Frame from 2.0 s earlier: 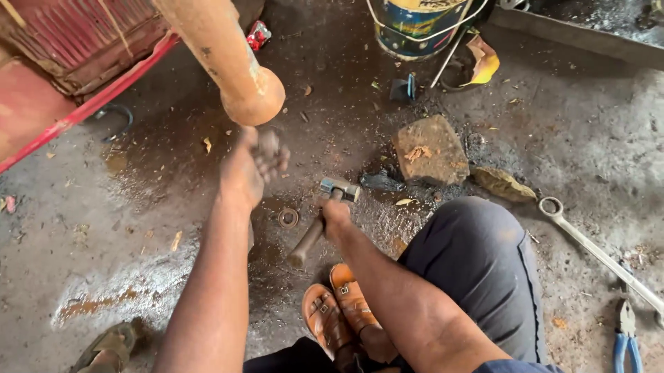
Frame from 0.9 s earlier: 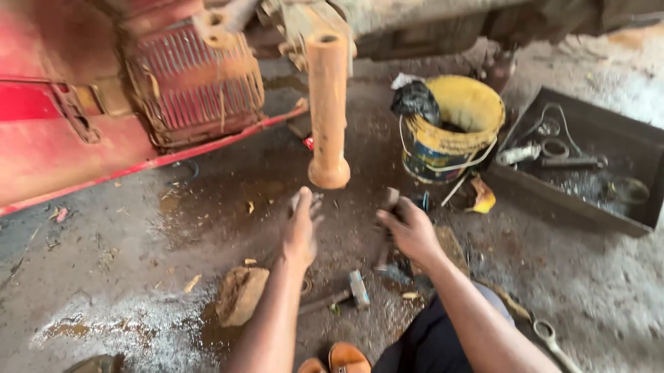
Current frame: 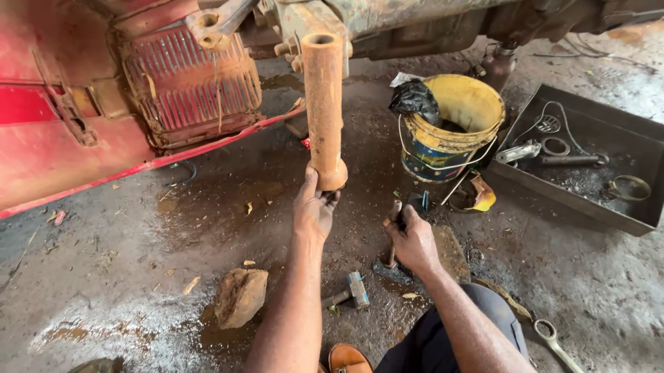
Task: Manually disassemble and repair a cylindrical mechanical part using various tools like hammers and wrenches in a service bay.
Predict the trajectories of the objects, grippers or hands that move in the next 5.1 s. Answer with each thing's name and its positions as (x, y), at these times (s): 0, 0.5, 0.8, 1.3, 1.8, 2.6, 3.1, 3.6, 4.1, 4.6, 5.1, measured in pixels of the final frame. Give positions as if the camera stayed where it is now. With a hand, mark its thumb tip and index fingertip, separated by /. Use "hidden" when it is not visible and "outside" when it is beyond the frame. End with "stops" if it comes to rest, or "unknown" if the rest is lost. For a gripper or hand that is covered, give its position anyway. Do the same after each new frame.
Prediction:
steel punch rod: (394, 234) (389, 222) (393, 221) (388, 219) (391, 233) (389, 244) (391, 251) (388, 255) (384, 257) (384, 254) (379, 250)
left hand: (307, 171)/(317, 170) (301, 172)/(316, 166) (293, 176)/(311, 170) (321, 171)/(321, 165) (324, 178)/(328, 172) (317, 173)/(330, 166) (324, 170)/(331, 164) (326, 172)/(330, 166) (327, 172)/(341, 168) (331, 172)/(343, 170) (313, 172)/(334, 162)
right hand: (385, 221)/(398, 221) (381, 223)/(396, 220) (385, 222)/(397, 220) (386, 222)/(392, 224) (378, 229)/(388, 228) (378, 237)/(390, 233) (383, 243)/(390, 236) (379, 246)/(388, 242) (378, 248)/(382, 242) (375, 249)/(378, 240) (370, 251)/(377, 245)

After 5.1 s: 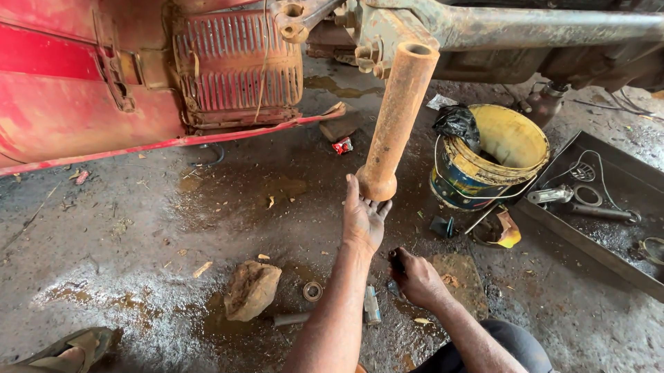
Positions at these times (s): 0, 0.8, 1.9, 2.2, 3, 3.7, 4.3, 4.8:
steel punch rod: (397, 267) (396, 267) (382, 263) (384, 263) (386, 266) (382, 266) (386, 259) (387, 256)
left hand: (350, 178)/(368, 172) (369, 183)/(374, 183) (343, 179)/(353, 175) (345, 180)/(357, 181) (350, 185)/(357, 187) (338, 178)/(352, 172) (348, 184)/(350, 182) (346, 185)/(349, 182)

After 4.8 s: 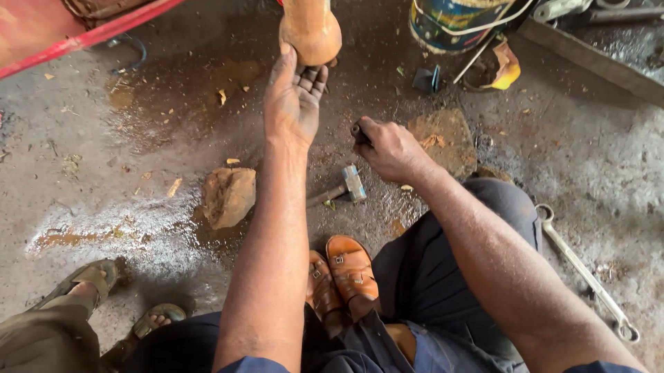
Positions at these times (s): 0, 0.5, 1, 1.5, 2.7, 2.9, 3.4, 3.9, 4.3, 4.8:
small sledge hammer with blue-marked head: (337, 192) (337, 192) (337, 192) (337, 192) (337, 192) (337, 192) (337, 192) (337, 192) (310, 210) (313, 207)
steel punch rod: (360, 135) (354, 139) (337, 135) (332, 142) (352, 146) (351, 143) (353, 147) (357, 151) (364, 169) (373, 175)
left hand: (285, 50)/(294, 44) (282, 55)/(290, 47) (253, 44)/(273, 44) (250, 43)/(263, 43) (276, 52)/(294, 42) (279, 45)/(295, 41) (282, 50)/(295, 57) (270, 159)/(266, 165) (257, 215)/(250, 214) (272, 216)/(258, 210)
right hand: (357, 146)/(365, 137) (352, 150)/(361, 142) (342, 148)/(338, 131) (335, 154)/(333, 142) (350, 159)/(354, 145) (349, 154)/(356, 144) (351, 158)/(352, 141) (353, 161)/(353, 140) (351, 168)/(354, 158) (359, 171)/(364, 163)

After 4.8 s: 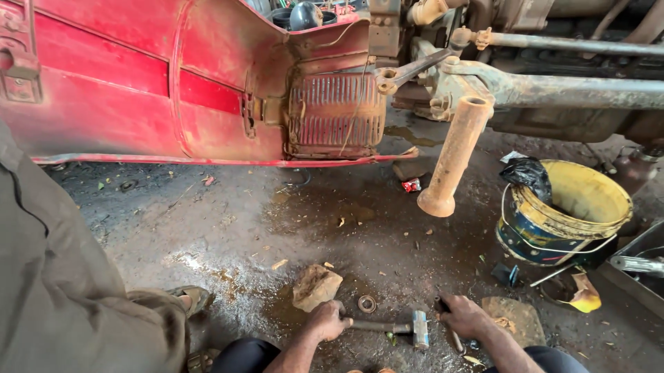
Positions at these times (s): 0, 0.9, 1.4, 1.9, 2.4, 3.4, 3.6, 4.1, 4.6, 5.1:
small sledge hammer with blue-marked head: (392, 327) (390, 326) (384, 323) (382, 322) (385, 324) (376, 327) (376, 327) (376, 328) (394, 354) (474, 289)
steel punch rod: (450, 324) (436, 306) (427, 304) (424, 303) (558, 244) (510, 237) (534, 343) hidden hidden hidden
left hand: (351, 324)/(340, 315) (350, 333)/(342, 327) (347, 328)/(339, 323) (343, 330)/(335, 323) (343, 336)/(336, 330) (337, 348)/(334, 335) (324, 351)/(332, 352) (326, 343)/(328, 344) (364, 372)/(364, 368) (444, 362)/(441, 358)
right hand: (439, 316)/(444, 311) (429, 312)/(433, 305) (424, 314)/(429, 306) (426, 310)/(425, 304) (580, 245)/(579, 243) (502, 234)/(503, 236) (528, 338)/(525, 325) outside (539, 324)/(540, 311) (470, 313)/(446, 287)

